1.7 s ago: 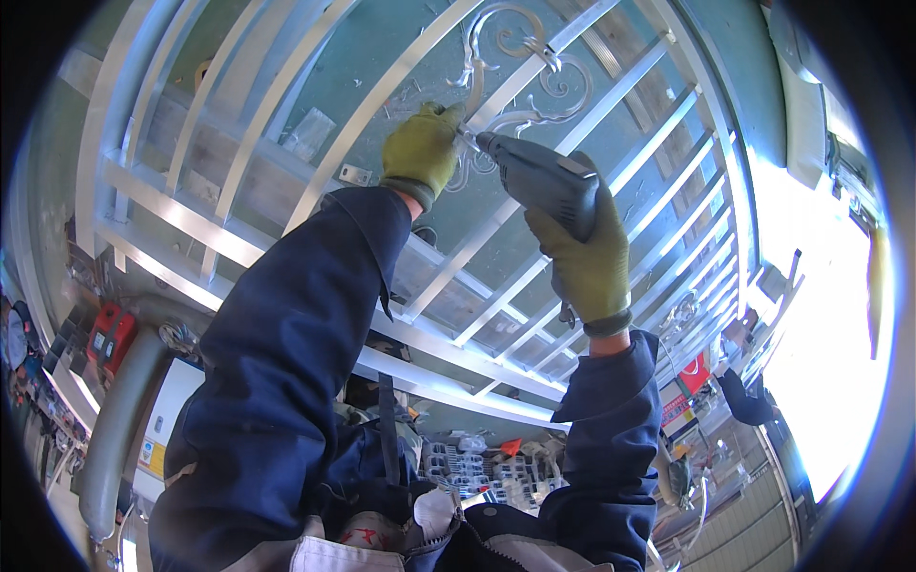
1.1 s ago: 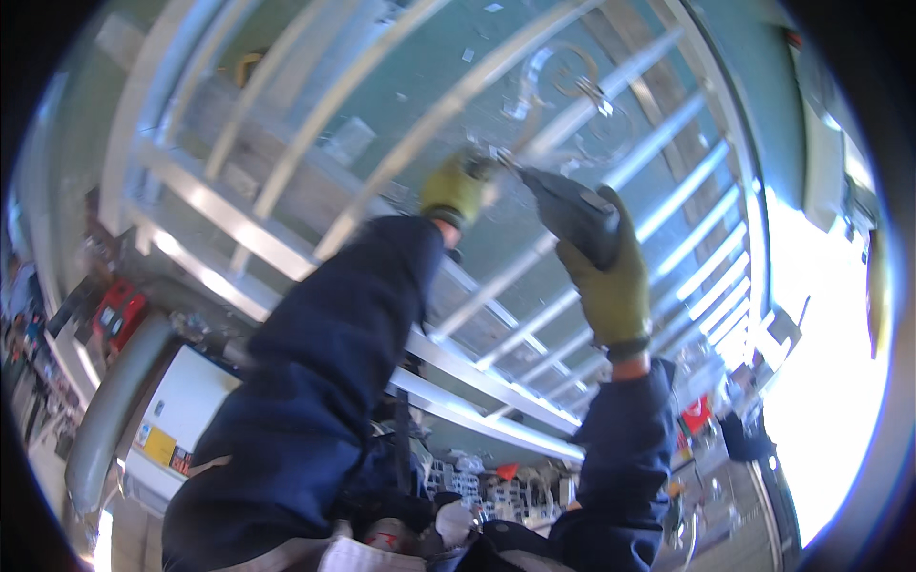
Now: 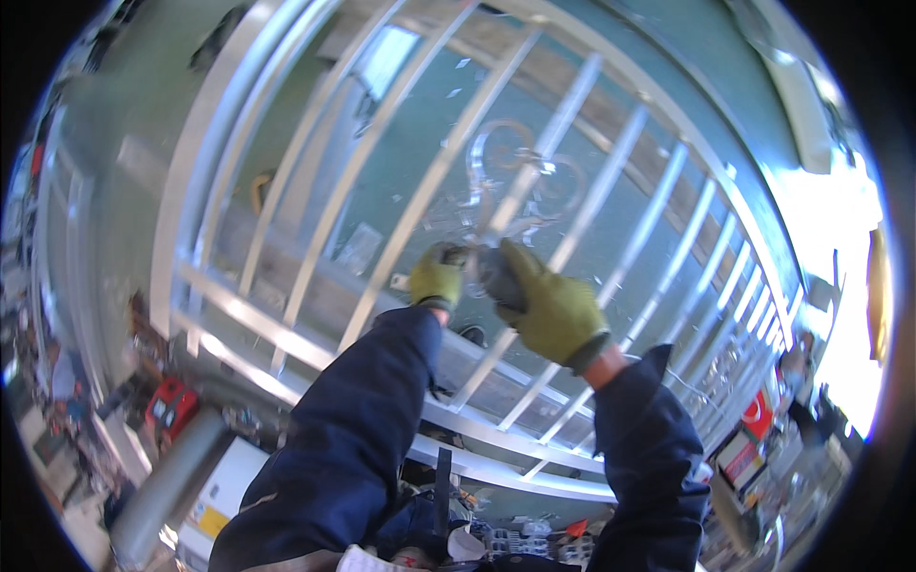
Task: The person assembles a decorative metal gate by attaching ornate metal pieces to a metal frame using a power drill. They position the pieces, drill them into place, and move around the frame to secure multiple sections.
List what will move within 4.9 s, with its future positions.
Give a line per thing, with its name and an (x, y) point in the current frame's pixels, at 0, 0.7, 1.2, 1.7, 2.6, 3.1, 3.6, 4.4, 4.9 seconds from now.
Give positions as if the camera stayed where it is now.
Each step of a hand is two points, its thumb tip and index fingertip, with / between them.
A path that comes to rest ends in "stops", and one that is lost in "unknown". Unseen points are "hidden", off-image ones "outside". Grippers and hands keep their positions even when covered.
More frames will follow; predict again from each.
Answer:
gray corded power drill: (501, 277) (573, 413) (571, 452) (594, 508) outside outside outside (582, 569) (618, 554)
thin shiny metal strip: hidden (568, 113) (537, 83) (438, 396) (533, 557) hidden hidden hidden hidden
left hand: (464, 248)/(456, 251) (546, 145)/(523, 127) (507, 109)/(483, 109) (405, 411)/(392, 410) (510, 550)/(506, 537) (614, 509)/(605, 515) (675, 469)/(678, 470) (704, 550)/(705, 547) (731, 532)/(734, 526)
right hand: (512, 312)/(517, 248) (560, 438)/(598, 406) (557, 476)/(583, 442) (584, 525)/(589, 504) outside outside outside outside/(585, 564) (620, 559)/(619, 550)

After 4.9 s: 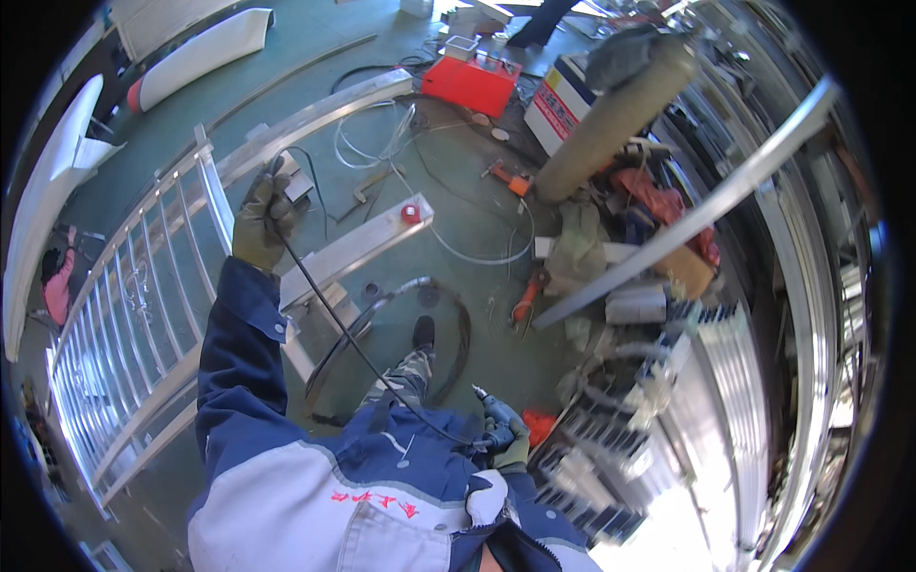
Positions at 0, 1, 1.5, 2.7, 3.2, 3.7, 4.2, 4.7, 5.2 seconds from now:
gray corded power drill: (499, 416) (513, 177) (486, 122) (432, 152) (443, 147) (448, 143) stops
left hand: (259, 184)/(275, 172) (396, 198)/(387, 206) (463, 168)/(460, 175) (452, 47)/(448, 47) (453, 55)/(449, 55) (446, 48)/(447, 50) (448, 49)/(449, 52) (453, 44)/(452, 46) (454, 64)/(457, 66)
right hand: (514, 417)/(501, 408) (524, 180)/(516, 187) (487, 122)/(483, 131) (432, 151)/(436, 157) (444, 144)/(448, 149) (459, 146)/(461, 149) (460, 106)/(457, 110) (462, 65)/(459, 67) (463, 53)/(461, 55)

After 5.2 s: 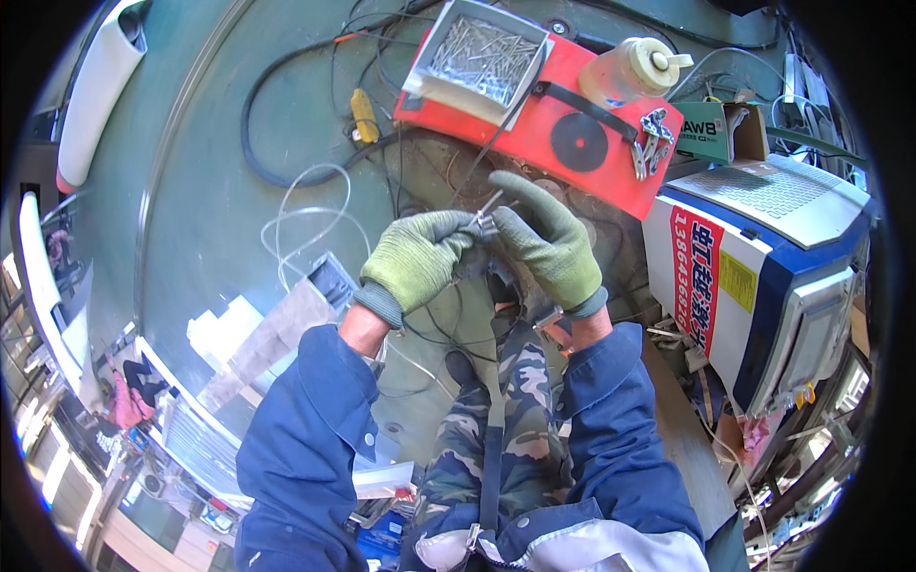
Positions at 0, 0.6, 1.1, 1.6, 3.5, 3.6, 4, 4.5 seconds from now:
orange and silver rivet gun: (565, 336) (565, 336) (565, 336) (565, 336) (587, 416) (574, 453) (480, 509) (445, 511)
bunch of silver rivets: (484, 219) (395, 435) (411, 450) (464, 465) (486, 510) (475, 517) (449, 550) outside
left hand: (465, 240)/(479, 230) (399, 437)/(416, 430) (419, 448)/(429, 443) (456, 464)/(459, 457) (475, 508)/(483, 501) (464, 515)/(473, 509) (443, 552)/(443, 547) outside
right hand: (499, 219)/(496, 182) (421, 463)/(419, 458) (424, 487)/(416, 482) (467, 472)/(462, 460) (569, 416)/(565, 401) (560, 455)/(554, 439) (474, 515)/(472, 504) (451, 518)/(446, 511)

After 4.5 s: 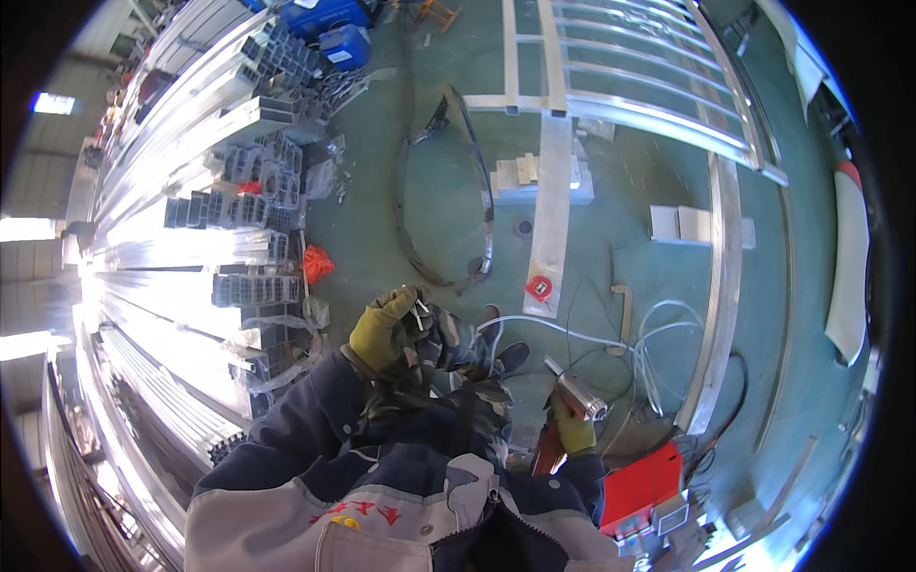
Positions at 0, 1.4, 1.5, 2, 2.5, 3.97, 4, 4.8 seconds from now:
orange and silver rivet gun: (570, 408) (512, 297) (521, 298) (550, 327) (559, 336) (555, 294) (554, 291) (453, 164)
bunch of silver rivets: (419, 309) (317, 275) (320, 278) (420, 193) (473, 148) (438, 197) (428, 187) (323, 115)
black sleeved hose with welding torch: (479, 172) (479, 172) (479, 172) (479, 172) (474, 141) (502, 138) stops
left hand: (414, 299)/(426, 303) (306, 262)/(317, 263) (309, 266)/(319, 267) (414, 188)/(424, 186) (474, 143)/(478, 146) (437, 186)/(442, 193) (427, 177)/(433, 184) (327, 104)/(333, 107)
right hand: (553, 402)/(555, 391) (484, 289)/(494, 292) (494, 292)/(502, 298) (523, 323)/(534, 324) (535, 326)/(538, 340) (537, 291)/(541, 293) (536, 286)/(538, 289) (422, 158)/(436, 170)

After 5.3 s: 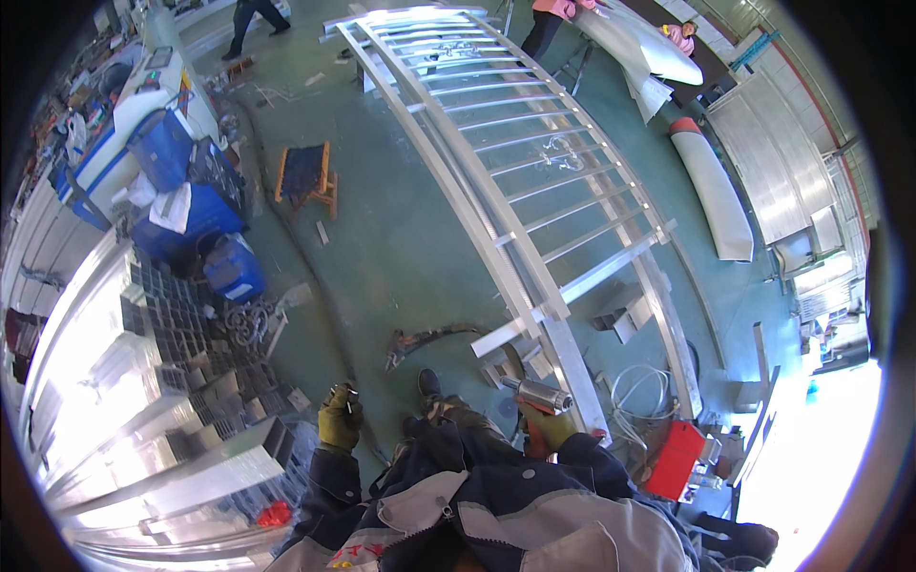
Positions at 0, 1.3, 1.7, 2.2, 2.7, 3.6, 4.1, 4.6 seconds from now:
orange and silver rivet gun: (538, 406) (529, 180) (538, 177) (548, 195) (549, 187) (562, 180) (566, 159) (563, 160)
bunch of silver rivets: (351, 395) (378, 156) (470, 136) (534, 160) (540, 166) (541, 171) stops
left hand: (339, 384)/(346, 384) (378, 150)/(381, 155) (470, 133)/(473, 137) (535, 158)/(532, 161) (541, 166)/(542, 166) stops
right hand: (518, 405)/(519, 409) (510, 169)/(511, 178) (526, 164)/(527, 169) (538, 180)/(540, 192) (541, 173)/(545, 189) (551, 170)/(552, 179) (559, 150)/(554, 160) (557, 152)/(554, 164)

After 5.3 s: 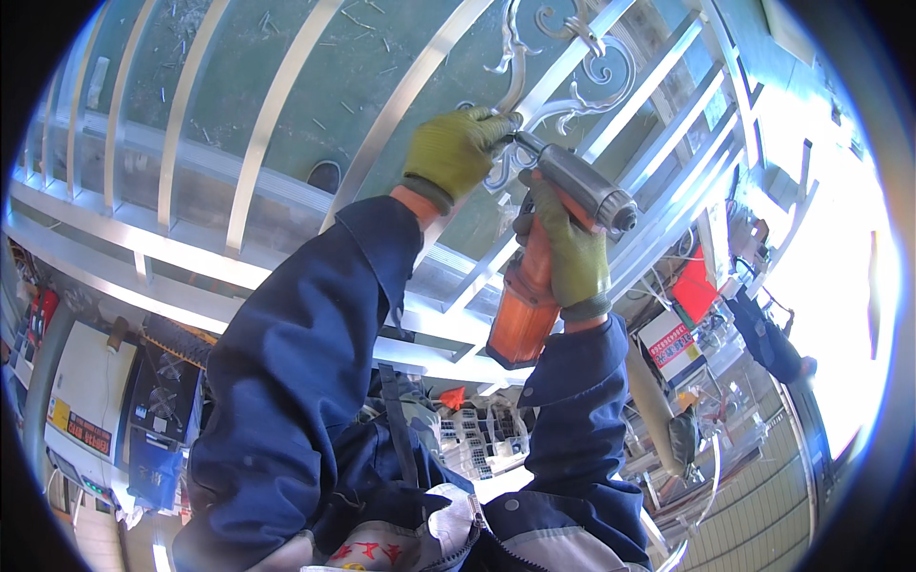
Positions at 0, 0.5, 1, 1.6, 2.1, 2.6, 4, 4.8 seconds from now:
orange and silver rivet gun: (567, 214) (569, 204) (572, 198) (565, 194) (556, 185) (525, 186) (523, 187) (559, 197)
bunch of silver rivets: (504, 134) (433, 137) (445, 143) (447, 116) (478, 92) (577, 26) (489, 11) (503, 25)
left hand: (506, 140)/(514, 119) (442, 105)/(445, 92) (442, 111)/(444, 102) (435, 88)/(442, 75) (465, 66)/(468, 56) (569, 19)/(568, 9) (494, 23)/(502, 4) (492, 40)/(505, 22)
right hand: (538, 185)/(528, 191) (532, 181)/(526, 185) (532, 181)/(524, 182) (527, 181)/(535, 176) (517, 179)/(519, 173) (501, 182)/(514, 167) (503, 190)/(518, 171) (520, 189)/(522, 184)

